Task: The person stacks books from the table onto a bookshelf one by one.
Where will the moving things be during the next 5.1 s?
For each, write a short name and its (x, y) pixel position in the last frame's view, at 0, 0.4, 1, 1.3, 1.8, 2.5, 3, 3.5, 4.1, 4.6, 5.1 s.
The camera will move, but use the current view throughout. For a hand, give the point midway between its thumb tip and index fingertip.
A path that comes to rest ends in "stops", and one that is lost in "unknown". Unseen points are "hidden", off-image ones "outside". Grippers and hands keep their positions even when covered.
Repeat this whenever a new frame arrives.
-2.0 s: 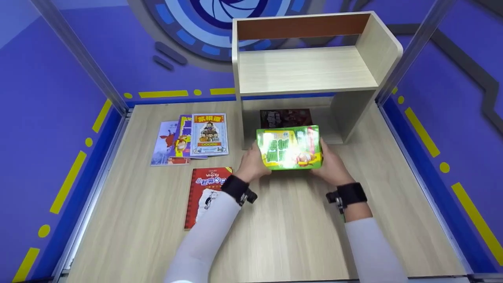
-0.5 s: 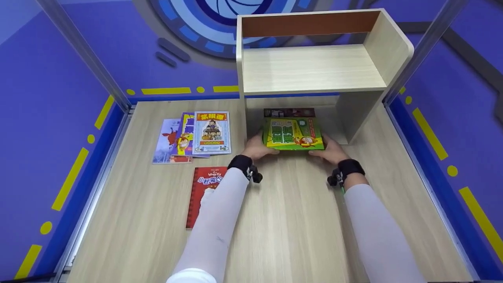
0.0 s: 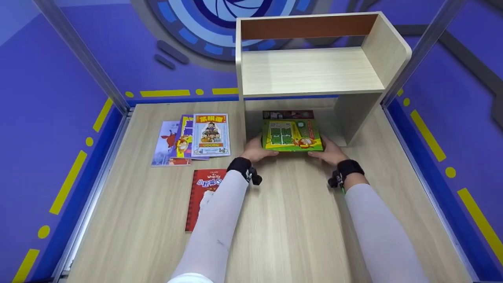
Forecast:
green book: (292, 135) (292, 134) (292, 128) stops
left hand: (276, 146) (276, 145) (275, 142) (273, 142) (272, 141) (273, 142) (274, 142) (269, 147) (276, 191) (257, 191) (220, 192)
right hand: (315, 146) (315, 145) (315, 141) (315, 141) (316, 142) (316, 144) (316, 143) (324, 149) (313, 188) (308, 192) (274, 190)

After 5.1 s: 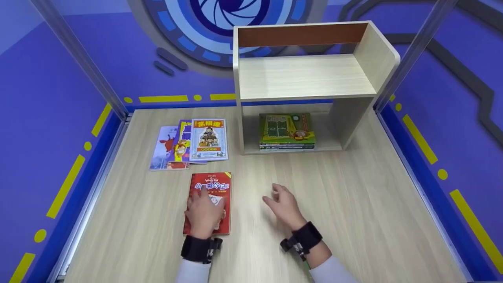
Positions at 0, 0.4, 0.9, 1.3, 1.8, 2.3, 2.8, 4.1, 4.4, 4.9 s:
red Wimpy Kid book: (209, 201) (209, 202) (215, 201) (222, 204) (234, 195) (253, 207) (263, 222) (266, 192) (277, 178) (292, 134)
left hand: (218, 195) (207, 200) (205, 201) (209, 198) (224, 190) (231, 189) (246, 204) (241, 188) (250, 176) (266, 144)
right hand: (271, 192) (251, 193) (237, 195) (243, 195) (251, 191) (271, 198) (270, 207) (294, 185) (308, 177) (320, 150)

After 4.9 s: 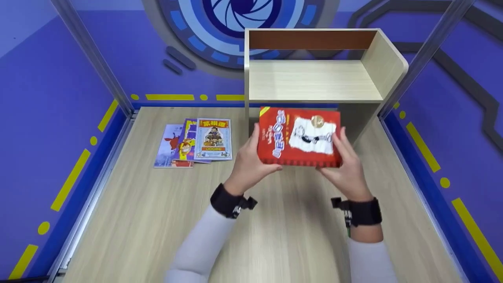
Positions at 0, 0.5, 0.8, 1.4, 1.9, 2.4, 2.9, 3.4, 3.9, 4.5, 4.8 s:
red Wimpy Kid book: (299, 137) (313, 86) (309, 88) (309, 89) (310, 88) (308, 84) stops
left hand: (273, 145) (287, 97) (285, 94) (287, 95) (288, 96) (288, 93) (289, 91) (289, 92) (288, 90) (275, 154) (260, 179)
right hand: (327, 153) (339, 104) (331, 103) (335, 100) (336, 100) (336, 97) (335, 94) (334, 94) (336, 93) (311, 145) (290, 168)

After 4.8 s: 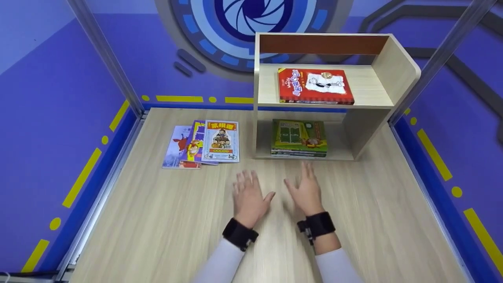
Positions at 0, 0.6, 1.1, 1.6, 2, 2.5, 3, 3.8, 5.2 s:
white cartoon book with orange title: (221, 141) (221, 141) (221, 141) (223, 140) (227, 139) (243, 171) (257, 190) (273, 200) (275, 195)
left hand: (267, 182) (254, 187) (226, 152) (218, 152) (217, 153) (234, 187) (250, 207) (251, 178) (252, 192)
right hand: (297, 172) (277, 188) (276, 189) (269, 187) (267, 179) (271, 181) (277, 192) (289, 195) (304, 191)

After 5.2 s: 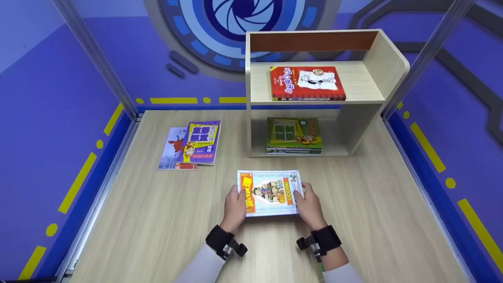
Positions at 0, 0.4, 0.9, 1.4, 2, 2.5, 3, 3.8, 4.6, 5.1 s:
white cartoon book with orange title: (270, 193) (276, 182) (283, 170) (305, 123) (308, 90) (311, 89) (310, 88) (308, 83) stops
left hand: (248, 191) (251, 181) (256, 171) (281, 135) (286, 97) (284, 96) stops
right hand: (300, 188) (307, 184) (318, 176) (336, 145) (336, 104) (344, 98) stops

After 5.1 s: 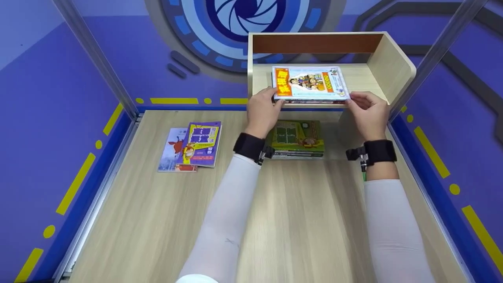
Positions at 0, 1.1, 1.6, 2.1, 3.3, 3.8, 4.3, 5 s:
purple and yellow book: (201, 144) (201, 144) (201, 144) (201, 144) (201, 144) (202, 145) (206, 145) (231, 174)
left hand: (284, 97) (281, 103) (272, 168) (259, 191) (201, 151) (200, 154) (197, 155) (221, 185)
right hand: (350, 100) (354, 100) (324, 160) (303, 198) (270, 187) (241, 177) (238, 178) (249, 176)

